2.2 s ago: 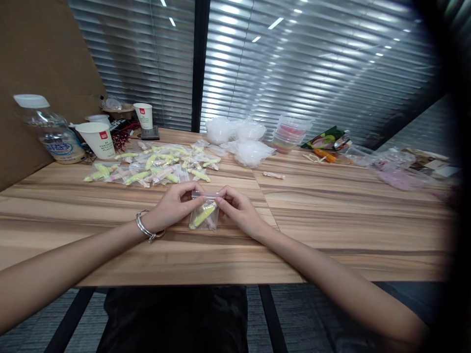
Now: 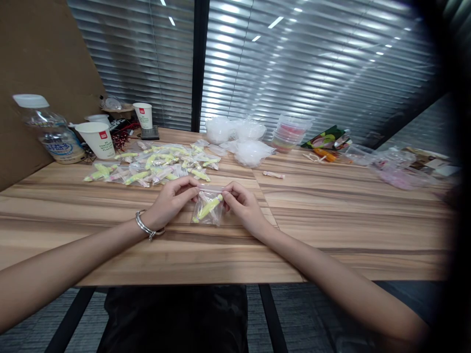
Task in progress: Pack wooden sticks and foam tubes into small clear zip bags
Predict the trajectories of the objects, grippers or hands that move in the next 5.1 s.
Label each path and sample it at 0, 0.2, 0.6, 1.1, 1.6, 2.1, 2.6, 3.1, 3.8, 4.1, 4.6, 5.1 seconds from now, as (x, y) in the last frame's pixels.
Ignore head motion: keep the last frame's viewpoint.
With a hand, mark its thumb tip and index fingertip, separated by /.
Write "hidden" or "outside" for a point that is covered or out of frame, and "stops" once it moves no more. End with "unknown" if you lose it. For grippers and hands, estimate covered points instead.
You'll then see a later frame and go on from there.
clear zip bag with yellow foam tube and stick: (208, 207) (207, 208) (207, 206) (204, 215) (207, 204) (211, 191) (211, 196) (212, 197) (209, 201) (207, 203) (206, 213) (207, 215)
left hand: (201, 188)/(203, 192) (202, 188)/(202, 193) (206, 192)/(207, 196) (209, 197)/(208, 204) (208, 189)/(208, 195) (212, 199)/(212, 195) (212, 201)/(215, 199) (212, 197)/(213, 200) (208, 191)/(208, 203) (208, 192)/(210, 197) (211, 201)/(209, 203) (213, 202)/(210, 205)
right hand: (223, 192)/(224, 199) (222, 193)/(224, 200) (221, 195)/(224, 201) (215, 199)/(221, 207) (222, 192)/(226, 200) (229, 185)/(231, 194) (218, 195)/(220, 200) (218, 196)/(219, 202) (218, 198)/(216, 203) (220, 193)/(216, 193) (215, 200)/(213, 198) (212, 203)/(214, 199)

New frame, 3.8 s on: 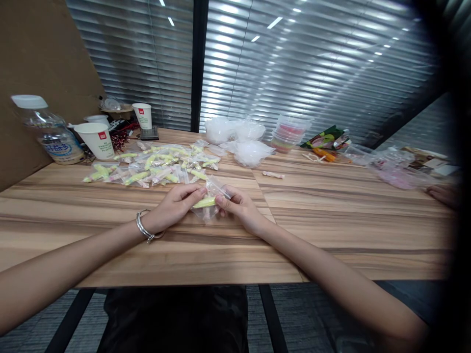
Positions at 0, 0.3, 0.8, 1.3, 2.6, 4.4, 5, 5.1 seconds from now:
clear zip bag with yellow foam tube and stick: (208, 201) (206, 203) (206, 213) (206, 215) (212, 204) hidden hidden hidden
pale wooden stick: (272, 175) (272, 175) (272, 175) (272, 175) (272, 175) hidden (214, 137) (222, 141)
left hand: (207, 191)/(208, 203) (208, 192)/(209, 197) (210, 201)/(209, 203) (212, 202)/(209, 205) (207, 199)/(209, 189) unknown
right hand: (217, 198)/(215, 203) (219, 194)/(215, 194) (214, 200)/(213, 198) (211, 204)/(213, 199) (227, 188)/(228, 196) unknown

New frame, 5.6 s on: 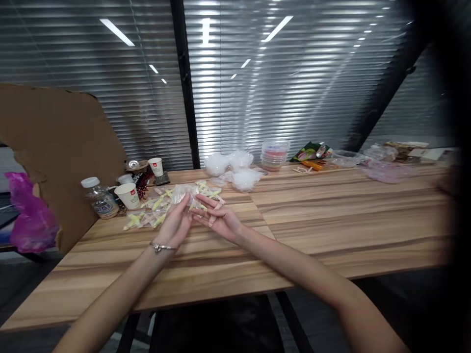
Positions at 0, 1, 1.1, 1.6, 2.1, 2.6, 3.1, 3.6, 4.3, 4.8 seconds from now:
small clear zip bag: (187, 200) (204, 216) (203, 216) (196, 217) (207, 218) (206, 219) stops
left hand: (190, 194)/(191, 190) (203, 203)/(209, 204) (201, 202)/(207, 203) (186, 198)/(203, 205) (208, 207)/(209, 206) (208, 206)/(208, 207) (204, 205)/(206, 202) (206, 207)/(206, 204) (209, 208)/(210, 205) (209, 208)/(210, 204)
right hand: (210, 212)/(200, 195) (211, 210)/(211, 214) (211, 210)/(212, 215) (223, 197)/(215, 204) (217, 204)/(216, 206) (216, 204)/(216, 209) (214, 207)/(212, 210) (211, 210)/(207, 208) stops

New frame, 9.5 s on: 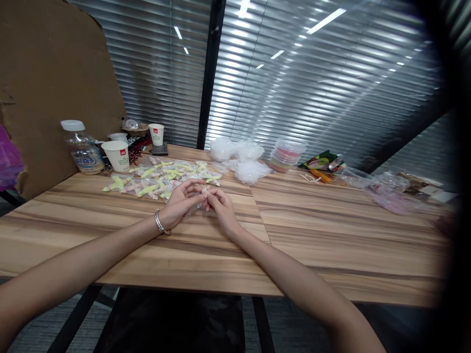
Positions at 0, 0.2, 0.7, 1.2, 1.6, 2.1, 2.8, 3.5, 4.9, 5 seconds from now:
left hand: (207, 196)/(205, 183) (208, 195)/(205, 185) (208, 194)/(207, 186) (207, 193)/(208, 187) (206, 193)/(207, 189) (205, 193)/(205, 191) (204, 194)/(205, 197) (206, 196)/(208, 198) (203, 195)/(212, 188) (203, 193)/(210, 184)

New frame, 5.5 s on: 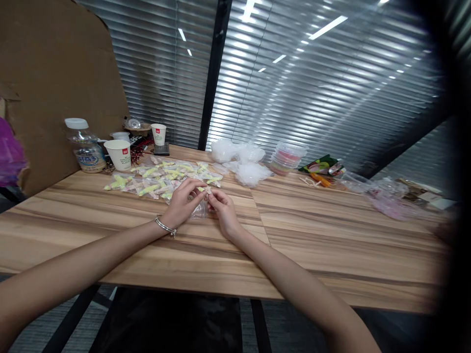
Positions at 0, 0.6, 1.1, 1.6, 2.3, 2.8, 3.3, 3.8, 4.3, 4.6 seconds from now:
small clear zip bag: (199, 209) (198, 209) (199, 209) (205, 208) (202, 206) (201, 205) (200, 206) (205, 208) (209, 210) (205, 209)
pale wooden stick: (205, 190) (207, 192) (208, 193) (215, 199) (215, 195) (210, 199) (211, 196) (214, 194) (213, 197) (209, 203)
left hand: (206, 192)/(209, 186) (206, 193)/(206, 191) (207, 192)/(208, 192) (211, 216)/(216, 192) (212, 216)/(212, 188) (211, 211)/(210, 189) (215, 212)/(212, 190) (207, 195)/(208, 196) stops
right hand: (209, 196)/(207, 195) (209, 196)/(207, 195) (211, 195)/(209, 194) (216, 192)/(216, 193) (223, 193)/(221, 190) (213, 200)/(212, 197) (206, 197)/(212, 199) (218, 189)/(221, 187) (218, 191)/(223, 190) (214, 191)/(215, 194)

